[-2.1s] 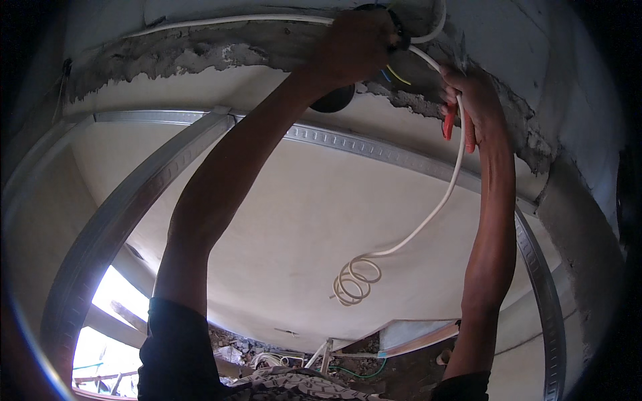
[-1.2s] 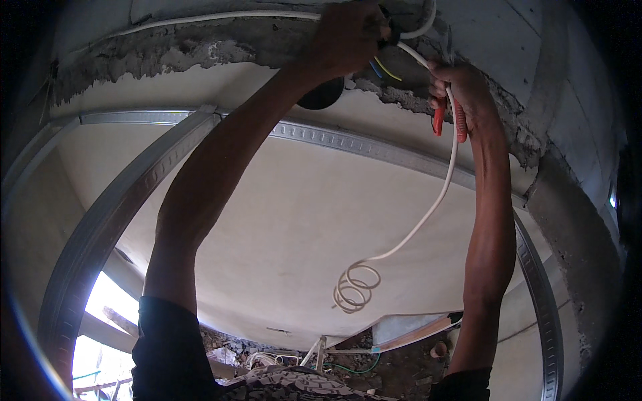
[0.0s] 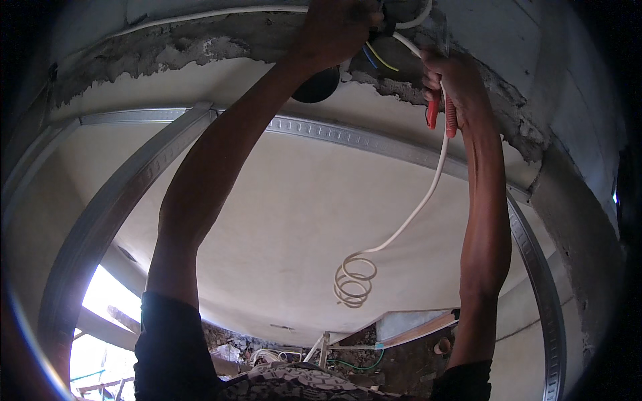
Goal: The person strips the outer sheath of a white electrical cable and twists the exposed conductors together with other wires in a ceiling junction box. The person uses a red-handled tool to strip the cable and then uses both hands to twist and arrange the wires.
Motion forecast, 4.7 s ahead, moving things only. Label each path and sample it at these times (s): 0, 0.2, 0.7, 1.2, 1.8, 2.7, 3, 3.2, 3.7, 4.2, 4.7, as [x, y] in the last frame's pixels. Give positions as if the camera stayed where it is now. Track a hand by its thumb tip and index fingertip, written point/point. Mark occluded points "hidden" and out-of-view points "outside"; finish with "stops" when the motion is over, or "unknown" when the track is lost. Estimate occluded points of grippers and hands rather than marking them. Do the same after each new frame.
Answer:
red-handled cutting tool: [442, 86] [449, 75] [437, 73] [459, 59] [410, 44] [462, 75] [439, 73] [420, 66] [414, 61] stops
white cable with coiled end: [428, 195] [435, 190] [428, 192] [411, 192] [405, 193] [405, 192] [403, 195] stops
left hand: [372, 15]/[369, 20] [373, 16]/[367, 20] [370, 15]/[362, 17] [368, 21]/[363, 23] [356, 21]/[357, 19] [380, 28]/[377, 26] [384, 28]/[380, 26] [384, 30]/[376, 26] [386, 37]/[376, 29] [387, 37]/[375, 32] [400, 54]/[377, 38]
right hand: [421, 54]/[428, 67] [425, 45]/[431, 56] [416, 47]/[415, 52] [429, 35]/[440, 29] [386, 21]/[391, 13] [442, 42]/[446, 43] [422, 62]/[437, 70] [400, 65]/[420, 68] [390, 56]/[409, 56] [388, 56]/[408, 52] [375, 51]/[398, 54]

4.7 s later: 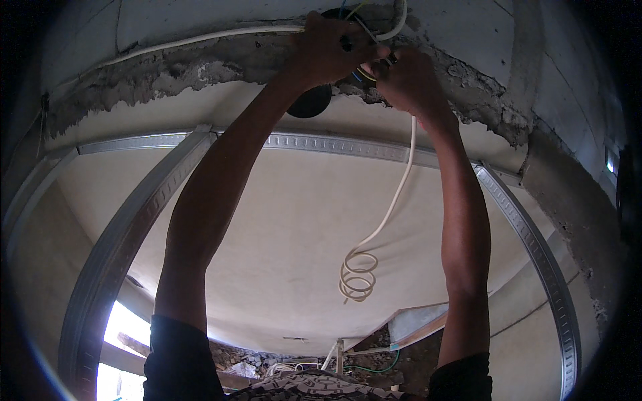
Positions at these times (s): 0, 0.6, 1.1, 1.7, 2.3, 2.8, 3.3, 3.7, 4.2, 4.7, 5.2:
red-handled cutting tool: [393, 68] [394, 73] [393, 74] [420, 65] [394, 66] [386, 61] [383, 60] [383, 58] [385, 55] [392, 64] [388, 67]
left hand: [384, 63]/[361, 49] [381, 60]/[358, 51] [369, 54]/[352, 47] [371, 59]/[352, 50] [353, 38]/[347, 30] [357, 42]/[354, 41] [357, 43]/[354, 40] [357, 42]/[351, 40] [372, 57]/[356, 44] [383, 55]/[355, 46] [378, 51]/[355, 47]
right hand: [361, 63]/[382, 63] [372, 64]/[376, 76] [372, 64]/[373, 74] [396, 45]/[395, 54] [377, 61]/[387, 61] [372, 73]/[381, 60] [376, 73]/[381, 49] [372, 69]/[377, 46] [372, 70]/[380, 56] [367, 61]/[372, 66] [365, 56]/[365, 57]

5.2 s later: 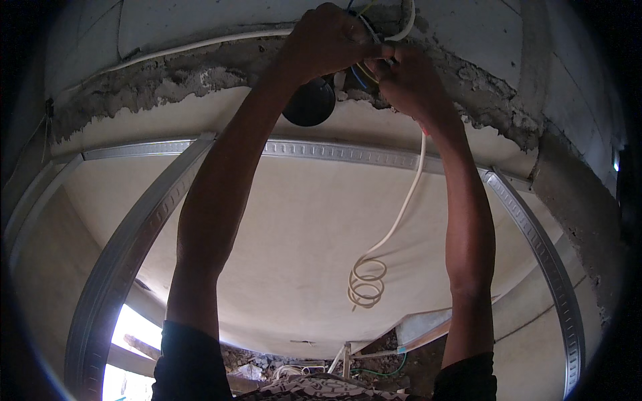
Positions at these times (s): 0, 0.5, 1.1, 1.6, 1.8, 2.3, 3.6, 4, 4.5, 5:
red-handled cutting tool: [393, 70] [390, 73] [394, 70] [419, 72] [416, 68] [397, 48] [412, 63] [396, 53] stops
left hand: [383, 53]/[358, 49] [389, 57]/[362, 55] [391, 53]/[357, 54] [358, 57]/[351, 41] [347, 47]/[342, 36] [355, 37]/[348, 27] [366, 40]/[361, 36] [360, 39]/[356, 32] [364, 38]/[362, 37] [387, 58]/[365, 50]
right hand: [369, 59]/[369, 60] [365, 60]/[368, 68] [372, 57]/[374, 64] [391, 63]/[391, 68] [386, 54]/[386, 58] [362, 34]/[372, 40] [401, 66]/[413, 57] [386, 55]/[397, 39] [379, 54]/[390, 41] [374, 60]/[379, 46]

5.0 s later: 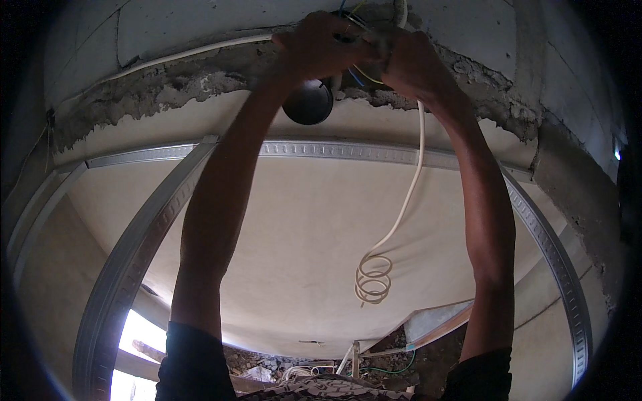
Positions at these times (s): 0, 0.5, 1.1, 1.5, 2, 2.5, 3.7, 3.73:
red-handled cutting tool: [391, 52] [393, 55] [396, 62] [394, 64] [392, 65] [391, 67] [421, 58] [420, 56]
left hand: [384, 56]/[362, 49] [388, 54]/[365, 43] [378, 48]/[357, 44] [377, 49]/[354, 43] [391, 46]/[350, 51] [390, 45]/[353, 51] [366, 56]/[351, 40] [362, 54]/[350, 38]
right hand: [371, 59]/[376, 44] [380, 59]/[382, 47] [373, 56]/[376, 53] [372, 59]/[375, 56] [371, 58]/[378, 57] [370, 57]/[377, 58] [396, 37]/[405, 62] [395, 36]/[404, 60]

